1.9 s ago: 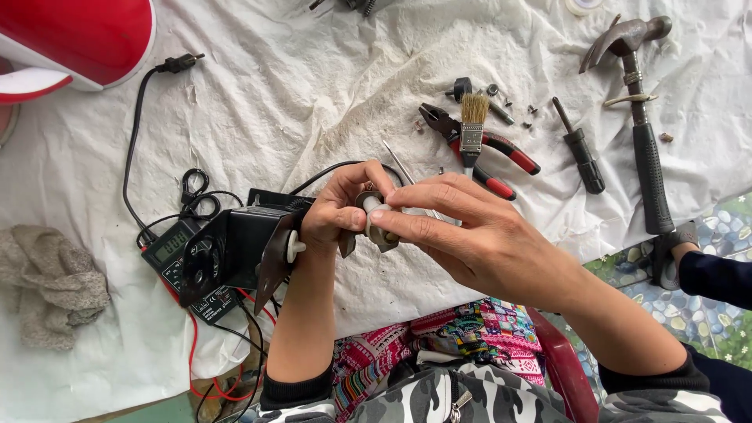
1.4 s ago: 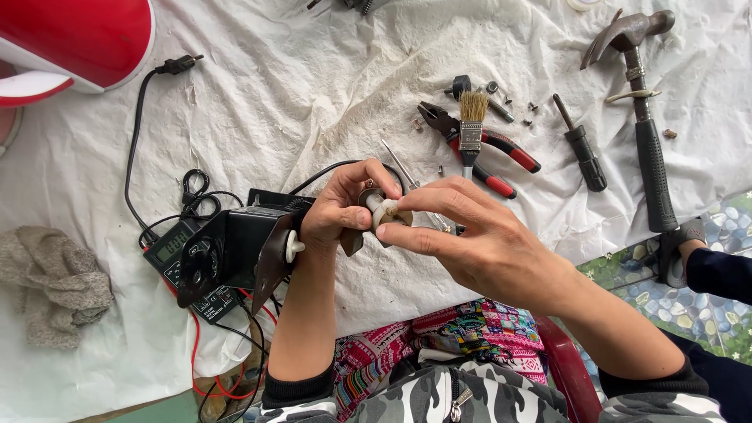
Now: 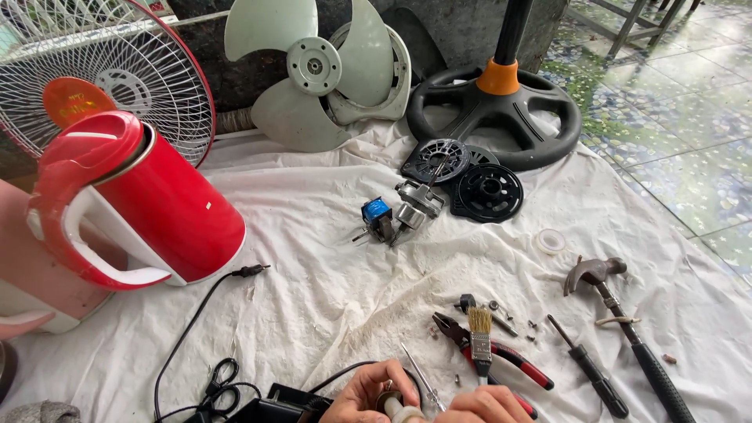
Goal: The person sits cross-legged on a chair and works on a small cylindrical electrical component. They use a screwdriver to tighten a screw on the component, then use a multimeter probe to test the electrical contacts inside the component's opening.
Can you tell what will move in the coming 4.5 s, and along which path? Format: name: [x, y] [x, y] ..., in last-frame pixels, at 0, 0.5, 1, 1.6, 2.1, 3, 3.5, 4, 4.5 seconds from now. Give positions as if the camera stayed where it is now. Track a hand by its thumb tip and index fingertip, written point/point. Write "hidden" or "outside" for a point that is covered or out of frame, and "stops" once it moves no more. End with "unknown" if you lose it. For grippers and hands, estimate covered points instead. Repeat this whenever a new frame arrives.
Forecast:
white cylindrical component on metal bracket: [399, 412] [397, 418] outside [450, 411] [465, 393] [461, 392] [434, 416] stops

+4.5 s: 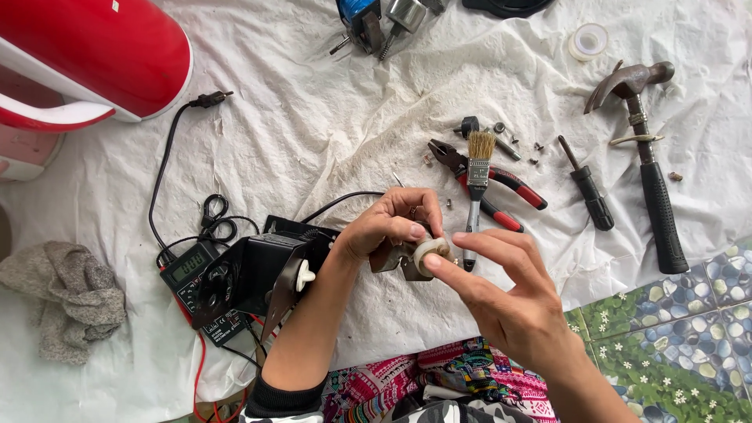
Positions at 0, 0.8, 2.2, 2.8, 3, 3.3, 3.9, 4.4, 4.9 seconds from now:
white cylindrical component on metal bracket: [428, 251] [430, 255] [432, 251] [421, 245] [393, 208] [395, 194] [412, 226] [422, 232] [428, 227]
small metal screw: [449, 203] [449, 203] [449, 203] [449, 203] [449, 203] [449, 203] [460, 240] [429, 254] [440, 249]
left hand: [423, 235]/[434, 233] [426, 238]/[434, 234] [417, 258]/[451, 239] [403, 252]/[433, 231] [381, 220]/[407, 191] [381, 203]/[402, 172] [401, 246]/[427, 209] [416, 248]/[434, 214] [425, 243]/[437, 209]
right hand: [461, 280]/[435, 265] [440, 278]/[445, 258] [449, 275]/[446, 256] [509, 253]/[526, 226] [518, 235]/[522, 221] [467, 219]/[466, 216] [467, 244]/[467, 238] [434, 263]/[434, 255] [448, 253]/[438, 249]

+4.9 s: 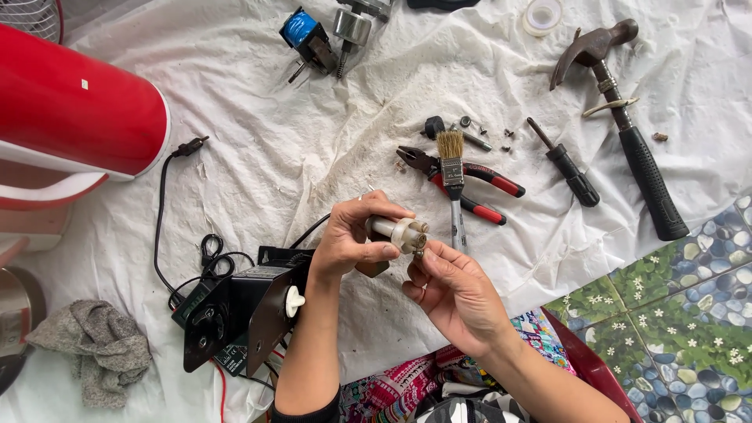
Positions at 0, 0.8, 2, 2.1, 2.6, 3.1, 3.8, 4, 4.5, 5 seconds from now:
white cylindrical component on metal bracket: [402, 234] [369, 201] [370, 199] [370, 201] [379, 238] [389, 246] [400, 246] [403, 241] [402, 228] [399, 222]
small metal screw: [419, 253] [519, 160] hidden hidden [535, 155] stops
small metal screw: [483, 130] [483, 130] [476, 132] [480, 130] [393, 266] [402, 267] [410, 265] hidden hidden hidden
left hand: [397, 251]/[407, 215] [360, 212]/[371, 176] [363, 214]/[375, 179] [363, 215]/[375, 183] [368, 255]/[389, 217] [378, 263]/[398, 225] [393, 262]/[409, 225] [397, 258]/[410, 221] [405, 249]/[409, 212] [402, 244]/[404, 207]
right hand: [426, 256]/[417, 252] [526, 158]/[529, 157] [479, 137]/[482, 131] [483, 137]/[488, 130] [399, 272]/[397, 264] [407, 271]/[411, 279] [414, 267]/[422, 262] [416, 268]/[427, 261] [421, 248]/[424, 245] [417, 244]/[420, 244]

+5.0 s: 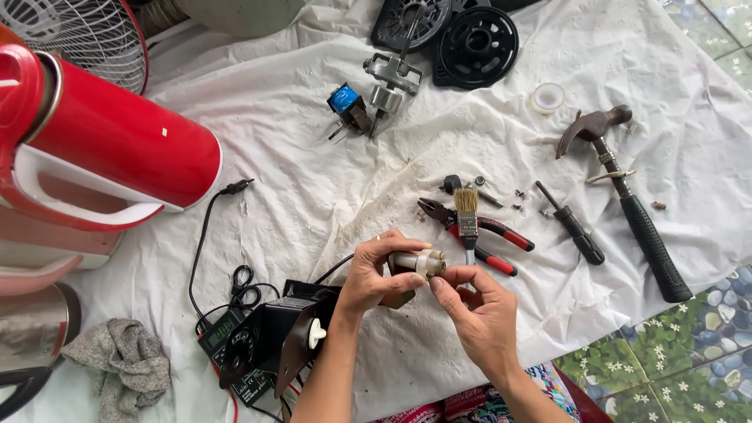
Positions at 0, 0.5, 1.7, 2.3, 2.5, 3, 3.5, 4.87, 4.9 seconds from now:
white cylindrical component on metal bracket: [421, 262] [416, 268] [423, 271] [419, 278] [423, 277] [430, 283] [430, 290] [426, 280] [426, 280]
small metal screw: hidden hidden [428, 284] [427, 289] [428, 290] [434, 297] [431, 306] [428, 296] [428, 296]
left hand: [423, 281]/[426, 248] [410, 284]/[420, 251] [417, 290]/[424, 255] [416, 296]/[422, 259] [417, 299]/[423, 262] [421, 304]/[428, 267] [425, 308]/[434, 273] [418, 300]/[428, 264] [419, 299]/[428, 263]
right hand: [436, 283]/[439, 283] [428, 292]/[433, 284] [434, 307]/[433, 291] [412, 347]/[431, 296] [421, 325]/[433, 296] [438, 312]/[441, 304] [436, 313]/[455, 303] [434, 303]/[443, 302] [434, 300]/[443, 299]

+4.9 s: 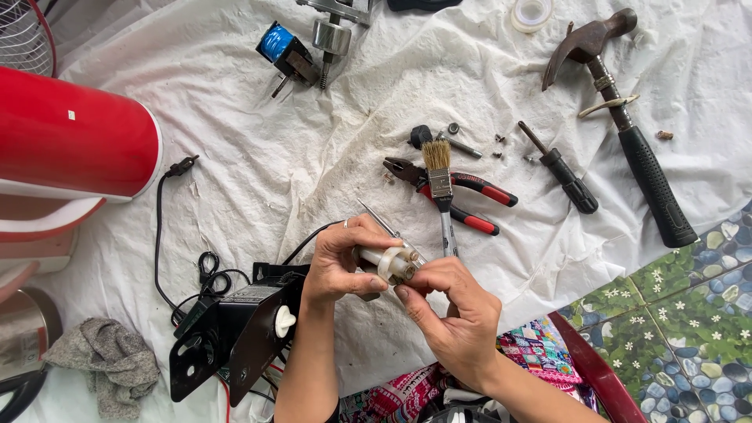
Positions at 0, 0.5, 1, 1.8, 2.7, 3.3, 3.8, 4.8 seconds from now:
white cylindrical component on metal bracket: [391, 262] [392, 255] [380, 240] [366, 235] [373, 237] [379, 233] [365, 219] [374, 221]
clear-handled tester screwdriver: [391, 233] [391, 233] [413, 248] [442, 268] [441, 272] [452, 266] [459, 248] [398, 242]
small metal screw: [394, 281] [399, 273] [387, 255] [373, 250] [381, 250] [388, 248] hidden hidden
left hand: [385, 284]/[394, 240] [391, 276]/[394, 234] [376, 259]/[381, 215] [359, 255]/[370, 217] [370, 256]/[375, 218] [376, 250]/[381, 214] [360, 232]/[369, 201] [380, 239]/[372, 198]
right hand: [401, 285]/[410, 283] [410, 274]/[412, 271] [408, 259]/[413, 241] [494, 270]/[477, 257] [494, 278]/[466, 259] [494, 270]/[464, 261] [485, 252]/[463, 234] [391, 232]/[392, 230]

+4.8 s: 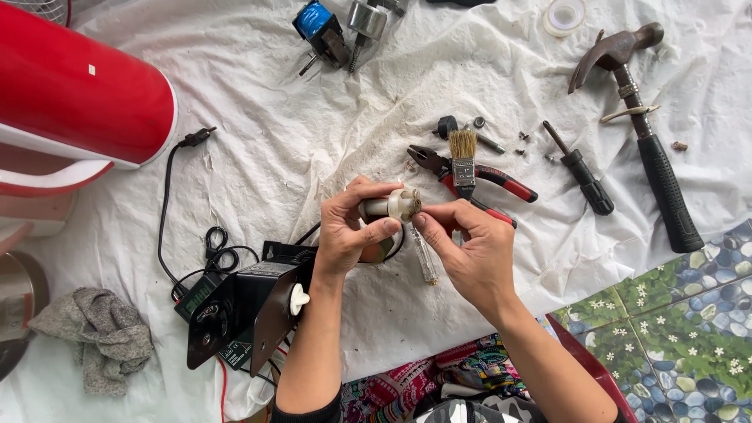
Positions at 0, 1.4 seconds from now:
white cylindrical component on metal bracket: [398, 206] [419, 238]
left hand: [403, 224]/[397, 183] [413, 261]/[415, 220]
right hand: [415, 217]/[416, 216] [433, 259]/[439, 262]

